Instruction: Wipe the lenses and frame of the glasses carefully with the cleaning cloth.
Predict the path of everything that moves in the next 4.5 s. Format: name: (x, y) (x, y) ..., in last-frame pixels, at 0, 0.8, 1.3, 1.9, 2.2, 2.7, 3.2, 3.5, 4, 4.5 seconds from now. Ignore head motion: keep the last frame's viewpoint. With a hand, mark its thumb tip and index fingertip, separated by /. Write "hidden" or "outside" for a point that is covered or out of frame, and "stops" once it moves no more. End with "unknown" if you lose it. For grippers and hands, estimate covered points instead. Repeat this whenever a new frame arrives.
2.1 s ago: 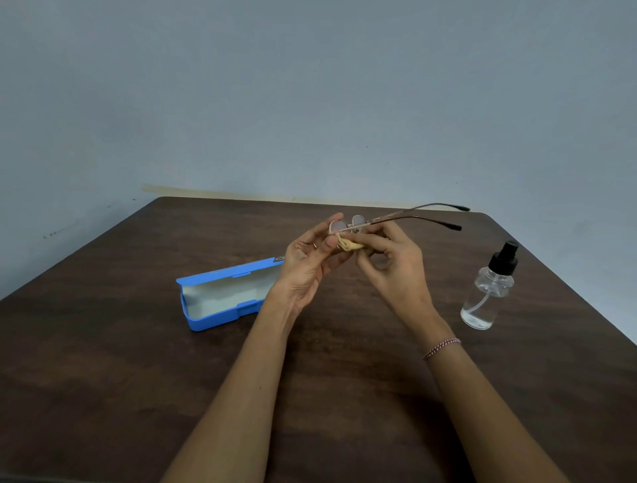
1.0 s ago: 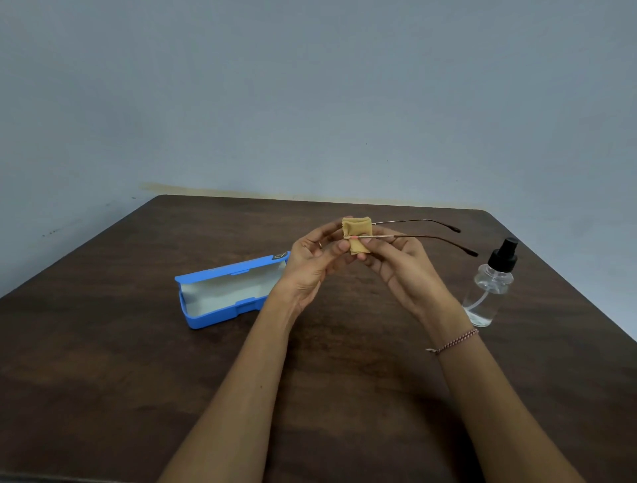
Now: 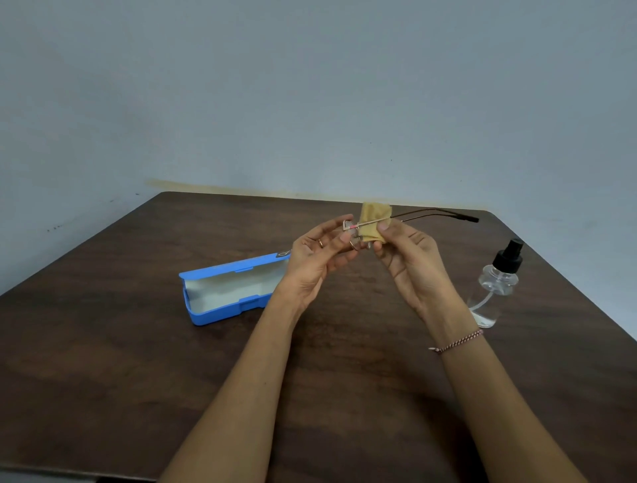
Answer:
metal-framed eyeglasses: (355, 229) (357, 223) (364, 230) (360, 215) (364, 219) (371, 228) (370, 227) (369, 224) (351, 211) (363, 216)
yellow cleaning cloth: (374, 221) (360, 234) (355, 230) (363, 237) (369, 232) (379, 228) (377, 225) (377, 225) (371, 220) (388, 220)
left hand: (351, 236)/(353, 219) (348, 238)/(350, 216) (355, 244)/(359, 217) (347, 228)/(351, 207) (351, 228)/(355, 209) (351, 232)/(360, 211) (353, 229)/(362, 207) (351, 229)/(359, 206) (325, 212)/(332, 197) (334, 211)/(352, 200)
right hand: (380, 226)/(372, 222) (359, 240)/(354, 228) (365, 238)/(355, 215) (362, 244)/(355, 233) (369, 237)/(366, 226) (397, 236)/(382, 221) (391, 234)/(378, 218) (392, 234)/(381, 218) (372, 238)/(374, 214) (399, 228)/(396, 214)

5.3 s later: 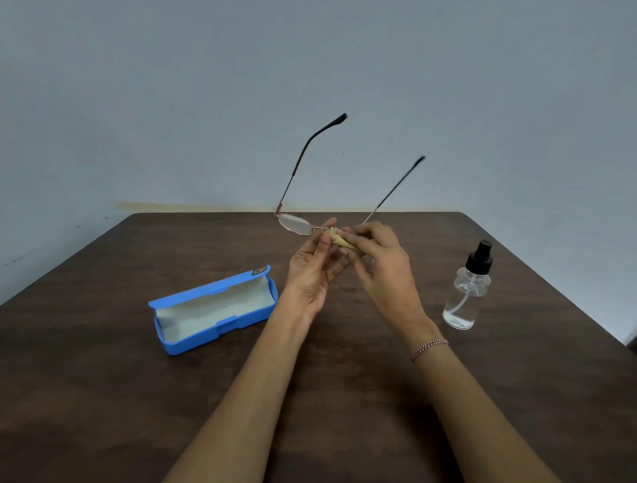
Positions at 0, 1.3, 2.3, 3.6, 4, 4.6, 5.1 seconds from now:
metal-framed eyeglasses: (321, 228) (335, 233) (339, 249) (332, 234) (329, 233) (324, 229) (322, 228)
yellow cleaning cloth: (342, 240) (352, 231) (345, 231) stops
left hand: (334, 234)/(338, 223) (350, 248)/(354, 233) (347, 248)/(346, 221) (344, 246)/(346, 222) (339, 242)/(340, 222) (334, 234)/(336, 221) (334, 235)/(338, 218)
right hand: (347, 249)/(341, 229) (359, 242)/(352, 222) (350, 241)/(347, 223) (360, 241)/(350, 221) (355, 243)/(347, 228) (344, 242)/(347, 230) (347, 243)/(350, 231)

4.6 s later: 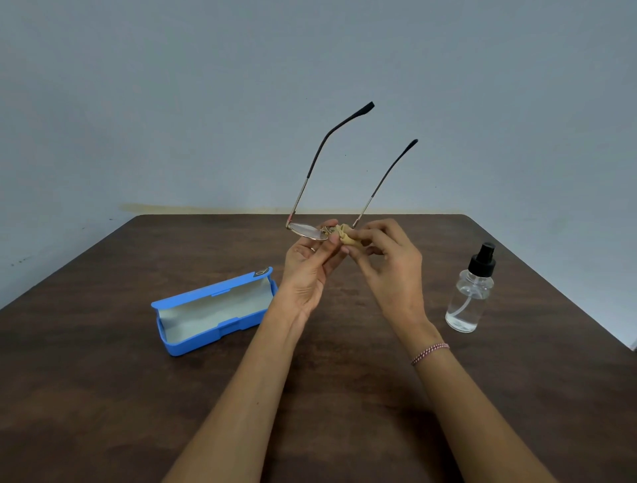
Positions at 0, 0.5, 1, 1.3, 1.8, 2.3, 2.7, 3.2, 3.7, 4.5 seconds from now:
metal-framed eyeglasses: (325, 231) (324, 230) (325, 239) (331, 242) (334, 244) (334, 244) (319, 236) (329, 240) (334, 243) (322, 236)
yellow cleaning cloth: (346, 236) (348, 236) (344, 240) (353, 241) (351, 239) (354, 243) (344, 252) (347, 254) (352, 251) (349, 248)
left hand: (336, 236)/(338, 223) (336, 237)/(340, 220) (341, 243)/(342, 224) (344, 248)/(346, 226) (346, 250)/(348, 228) (345, 253)/(349, 231) (328, 243)/(331, 224) (339, 252)/(343, 233) (342, 252)/(344, 232) (332, 242)/(332, 230)
right hand: (346, 244)/(349, 232) (349, 245)/(352, 233) (347, 245)/(344, 232) (353, 246)/(349, 226) (357, 246)/(347, 230) (353, 246)/(347, 230) (341, 253)/(336, 239) (346, 253)/(345, 240) (351, 251)/(352, 240) (340, 251)/(341, 238)

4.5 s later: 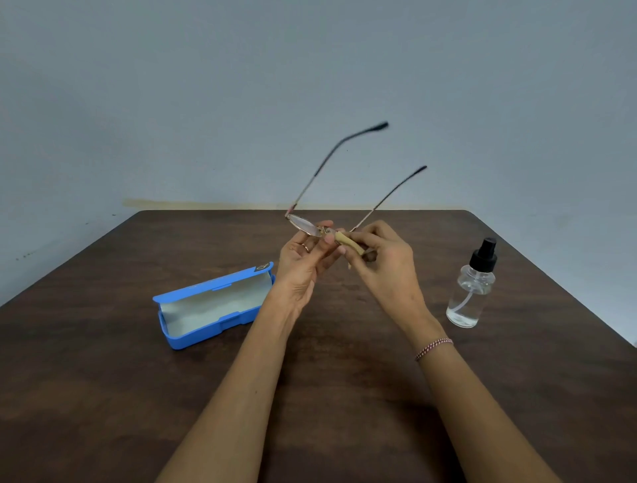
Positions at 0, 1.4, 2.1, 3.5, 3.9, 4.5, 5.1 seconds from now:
metal-framed eyeglasses: (322, 231) (362, 247) (355, 246) (345, 251) (347, 251) (342, 238) (336, 237)
yellow cleaning cloth: (349, 243) (382, 232) (354, 231) (340, 228) (343, 229) (350, 239) (336, 239)
left hand: (333, 237)/(333, 225) (327, 233)/(348, 215) (333, 238)/(348, 215) (343, 251)/(355, 239) (344, 249)/(352, 237) (335, 233)/(340, 213) (329, 226)/(339, 214)
right hand: (341, 246)/(342, 233) (386, 222)/(375, 219) (356, 237)/(351, 215) (357, 240)/(340, 219) (359, 237)/(342, 219) (344, 239)/(343, 226) (332, 250)/(333, 229)

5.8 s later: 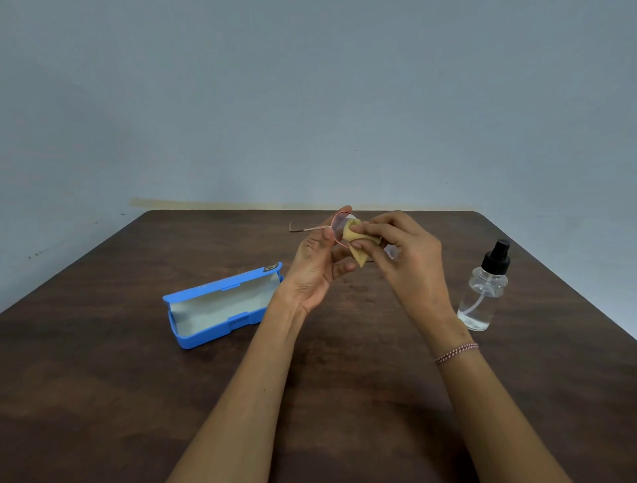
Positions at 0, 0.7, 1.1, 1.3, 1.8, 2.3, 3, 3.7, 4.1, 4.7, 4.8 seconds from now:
yellow cleaning cloth: (359, 239) (363, 229) (362, 233) (346, 233) (358, 229) (363, 236) (351, 245) (349, 244) (352, 244) (365, 234) (360, 233)
left hand: (340, 226)/(356, 211) (354, 238)/(368, 228) (346, 234)/(360, 217) (350, 240)/(365, 232) (351, 242)/(364, 229) (340, 231)/(349, 206) (334, 223)/(345, 203) (338, 227)/(351, 210) (335, 228)/(348, 210) (344, 233)/(356, 214) (344, 231)/(354, 211)
right hand: (359, 241)/(357, 225) (365, 233)/(362, 212) (363, 234)/(362, 214) (355, 238)/(342, 221) (366, 233)/(354, 215) (359, 234)/(359, 218) (349, 246)/(343, 230) (350, 244)/(342, 224) (350, 245)/(344, 228) (364, 234)/(361, 215) (361, 235)/(355, 213)

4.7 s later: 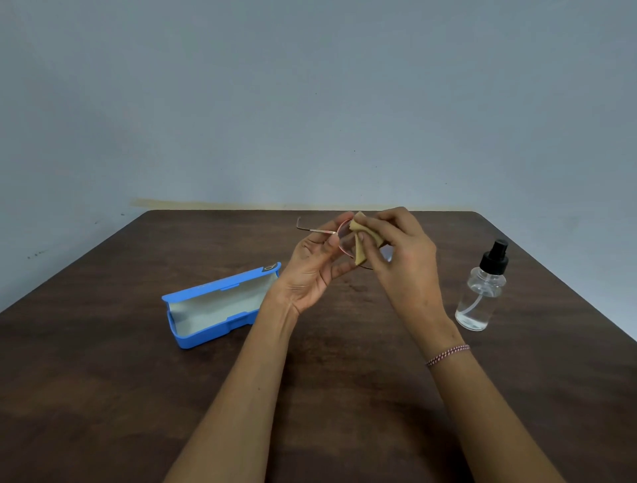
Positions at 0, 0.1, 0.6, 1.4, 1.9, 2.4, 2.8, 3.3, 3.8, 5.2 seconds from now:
metal-framed eyeglasses: (354, 245) (352, 245) (353, 233) (349, 249) (349, 245) (355, 251) (347, 245) (341, 246) (359, 253) (346, 238)
yellow cleaning cloth: (363, 234) (358, 234) (355, 244) (350, 252) (345, 254) (362, 234) (360, 247) (359, 247) (374, 244) (355, 230)
left hand: (343, 233)/(355, 214) (342, 231)/(353, 212) (340, 226)/(349, 221) (339, 240)/(339, 226) (333, 229)/(354, 223) (329, 223)/(345, 217) (323, 222)/(334, 214) (321, 221)/(327, 215) (322, 224)/(354, 227) (316, 221)/(328, 203)
right hand: (362, 234)/(359, 215) (360, 235)/(354, 214) (354, 247)/(345, 228) (355, 245)/(341, 233) (349, 247)/(334, 235) (371, 227)/(363, 210) (361, 234)/(354, 225) (349, 257)/(350, 235) (371, 250)/(364, 235) (375, 241)/(357, 227)

